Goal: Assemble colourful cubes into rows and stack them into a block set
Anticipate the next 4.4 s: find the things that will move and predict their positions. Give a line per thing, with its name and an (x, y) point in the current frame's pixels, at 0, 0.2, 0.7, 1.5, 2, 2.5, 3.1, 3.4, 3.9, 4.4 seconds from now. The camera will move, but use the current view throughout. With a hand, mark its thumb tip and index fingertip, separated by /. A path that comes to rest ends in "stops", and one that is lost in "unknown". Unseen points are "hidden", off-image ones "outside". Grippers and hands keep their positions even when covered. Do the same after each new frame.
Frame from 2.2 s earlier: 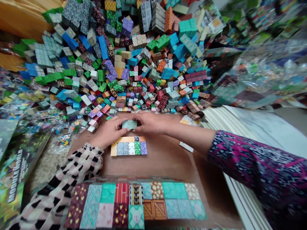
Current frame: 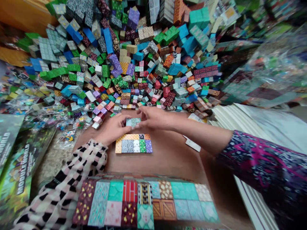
green patterned cube: (156, 122) (156, 122) (146, 122) (142, 123) (140, 122) (142, 123) (144, 124) stops
light blue cube: hidden hidden hidden hidden hidden hidden hidden hidden (149, 97) (153, 115)
right hand: (139, 124)/(139, 114) (152, 122)/(149, 112) (149, 126)/(142, 118) (137, 129)/(131, 116) (136, 128)/(130, 115) (139, 130)/(131, 115) (154, 117)/(144, 116) (147, 101)/(145, 100) (148, 101)/(146, 98) (155, 117)/(151, 115)

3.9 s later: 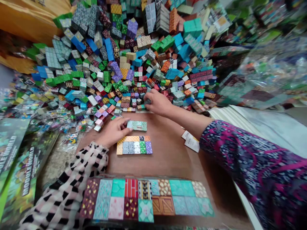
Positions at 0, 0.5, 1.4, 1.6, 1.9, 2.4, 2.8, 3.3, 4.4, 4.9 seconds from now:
light blue cube: (148, 101) (153, 118) (149, 129) stops
black cube with white marks: hidden hidden hidden (147, 107) (148, 107) (150, 114) (158, 112) (152, 124) (149, 123) (149, 123)
right hand: (147, 105)/(145, 102) (154, 120)/(150, 117) (150, 131)/(148, 122) (153, 114)/(151, 111) (150, 110)/(149, 109) (152, 117)/(154, 114) (160, 116)/(159, 112) (156, 127)/(153, 126) (151, 123)/(152, 122) (145, 124)/(146, 120)

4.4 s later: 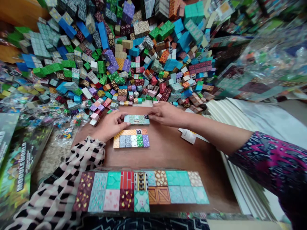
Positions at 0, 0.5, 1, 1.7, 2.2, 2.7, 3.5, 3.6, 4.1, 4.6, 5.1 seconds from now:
row of pale teal patterned cubes: (137, 119) (136, 119) (136, 119) (136, 119) (138, 119) (136, 116) (188, 176) (208, 208) (182, 201) (177, 200) (180, 195)
black cube with white marks: (146, 117) (146, 117) (146, 117) (146, 117) (145, 116) (145, 112) (227, 169) (251, 196) (216, 192) (209, 195) (207, 189)
right hand: (148, 116)/(149, 116) (142, 117)/(143, 114) (141, 102)/(143, 100) (155, 118)/(150, 114) (148, 125)/(144, 115) (146, 120)/(141, 112) (200, 178)/(181, 140) (214, 202)/(191, 158) (203, 207)/(191, 177) (196, 211)/(183, 176) (204, 209)/(187, 169)

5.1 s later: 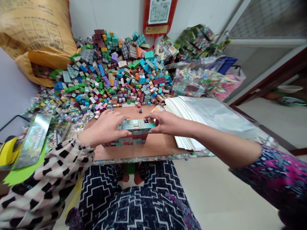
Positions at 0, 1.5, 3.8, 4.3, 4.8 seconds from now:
left hand: (131, 132)/(129, 122) (103, 133)/(100, 119) (96, 131)/(101, 123) (87, 124)/(102, 122) unknown
right hand: (149, 132)/(144, 121) (141, 134)/(139, 115) (151, 126)/(144, 123) (153, 117)/(141, 117) (150, 117)/(144, 111)

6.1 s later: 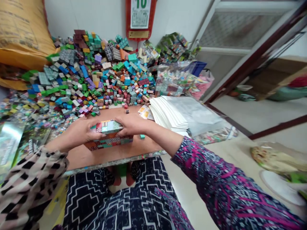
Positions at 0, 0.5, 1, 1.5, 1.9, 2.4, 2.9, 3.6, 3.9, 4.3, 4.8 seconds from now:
clear plastic bag: hidden (201, 113) (194, 115) (194, 114) (205, 113) (174, 146) (168, 150) (170, 153) (175, 158) (174, 162) (179, 179)
left hand: (104, 135)/(103, 127) (93, 133)/(92, 119) (120, 165)/(123, 157) (137, 170)/(140, 165) (145, 155)/(148, 158) (154, 141)/(157, 143) (153, 144)/(152, 147) (153, 148)/(149, 150) (152, 150)/(149, 151) (148, 161)/(141, 160) (159, 159)/(152, 160)
right hand: (117, 134)/(117, 125) (170, 106)/(168, 102) (186, 116)/(185, 115) (195, 102)/(191, 102) (192, 123)/(187, 123) (180, 174)/(172, 169) (171, 175)/(169, 168) (182, 140)/(186, 140) (192, 149)/(189, 150) (191, 161)/(193, 163) (180, 169)/(184, 179)

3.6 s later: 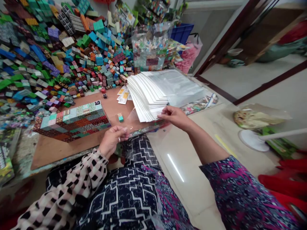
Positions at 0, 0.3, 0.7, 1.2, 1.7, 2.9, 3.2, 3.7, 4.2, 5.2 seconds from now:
clear plastic bag: (141, 130) (143, 134) (138, 138) (135, 152) (136, 156) (132, 160) (133, 163) (114, 164) (113, 165) (91, 188)
left hand: (128, 128)/(125, 132) (126, 131)/(124, 133) (121, 142)/(116, 143) (125, 138)/(120, 140) (125, 141)/(121, 143) (121, 148)/(128, 147) (116, 145)/(115, 149) unknown
right hand: (158, 116)/(163, 115) (164, 122)/(164, 124) (157, 133)/(161, 135) (145, 143)/(149, 151) (154, 149)/(157, 156) (136, 149)/(137, 152) (133, 148)/(136, 150) (120, 153)/(120, 150) (125, 162)/(130, 162) (107, 191)/(104, 196)

